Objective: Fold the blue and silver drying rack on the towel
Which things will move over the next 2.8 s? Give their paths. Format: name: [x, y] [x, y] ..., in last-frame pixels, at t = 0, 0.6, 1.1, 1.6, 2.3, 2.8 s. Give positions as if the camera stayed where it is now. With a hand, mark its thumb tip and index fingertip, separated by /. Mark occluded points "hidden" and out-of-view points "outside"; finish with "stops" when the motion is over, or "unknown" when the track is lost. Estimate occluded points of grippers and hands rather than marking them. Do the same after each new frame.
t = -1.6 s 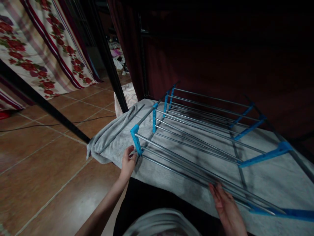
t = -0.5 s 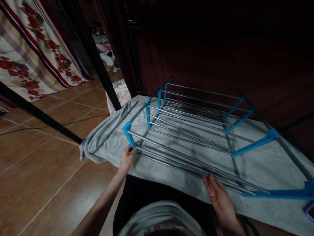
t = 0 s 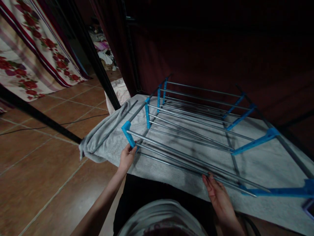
blue and silver drying rack: [198, 136] [198, 137] [197, 136] [187, 125] stops
right hand: [211, 178]/[211, 177] [211, 180]/[211, 178] [210, 178]/[210, 177] [215, 174]/[209, 172] [260, 196]/[267, 195] [250, 187]/[252, 184]

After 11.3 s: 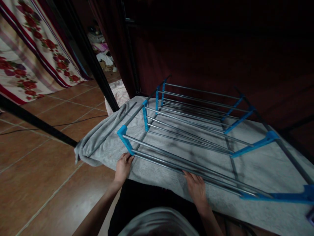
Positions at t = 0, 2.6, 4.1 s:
blue and silver drying rack: [195, 137] [223, 139] [213, 136]
left hand: [133, 156]/[134, 156] [172, 173]/[185, 169] [192, 164]/[202, 164]
right hand: [188, 178]/[182, 173] [268, 193]/[275, 187] [273, 195]/[270, 188]

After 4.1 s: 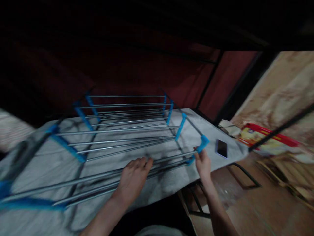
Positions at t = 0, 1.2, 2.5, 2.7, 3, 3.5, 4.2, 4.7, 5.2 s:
blue and silver drying rack: [132, 138] [137, 130] [131, 138] [134, 142] [137, 141] [136, 141] [134, 143] [130, 137] [130, 137]
left hand: [141, 169]/[150, 163] [138, 163]/[151, 152] [121, 202]/[137, 188] [86, 221]/[93, 208] [57, 222]/[45, 217] [51, 206]/[34, 200] [40, 201]/[43, 198] [59, 199]/[48, 192] [63, 199]/[49, 192]
right hand: [196, 154]/[195, 150] [199, 147]/[201, 139] [200, 167]/[203, 159] [176, 183]/[171, 176] [145, 181]/[138, 178] [144, 179]/[140, 176] [144, 177]/[138, 173] stops

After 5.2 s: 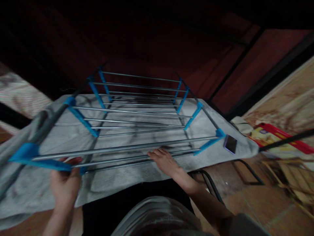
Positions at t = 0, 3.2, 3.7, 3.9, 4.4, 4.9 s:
blue and silver drying rack: [142, 120] [140, 120] [141, 121] [145, 121] [148, 125] [152, 125]
right hand: [155, 159]/[147, 155] [200, 153]/[201, 144] [199, 154]/[201, 145] [200, 158]/[204, 151] [163, 164]/[157, 160] [162, 163]/[158, 159]

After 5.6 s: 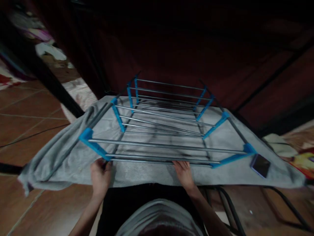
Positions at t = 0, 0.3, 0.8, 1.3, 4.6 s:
right hand: [175, 167]/[171, 162] [174, 165]/[171, 161] [213, 174]/[215, 170] [212, 169]/[213, 164] [211, 173]/[216, 167]

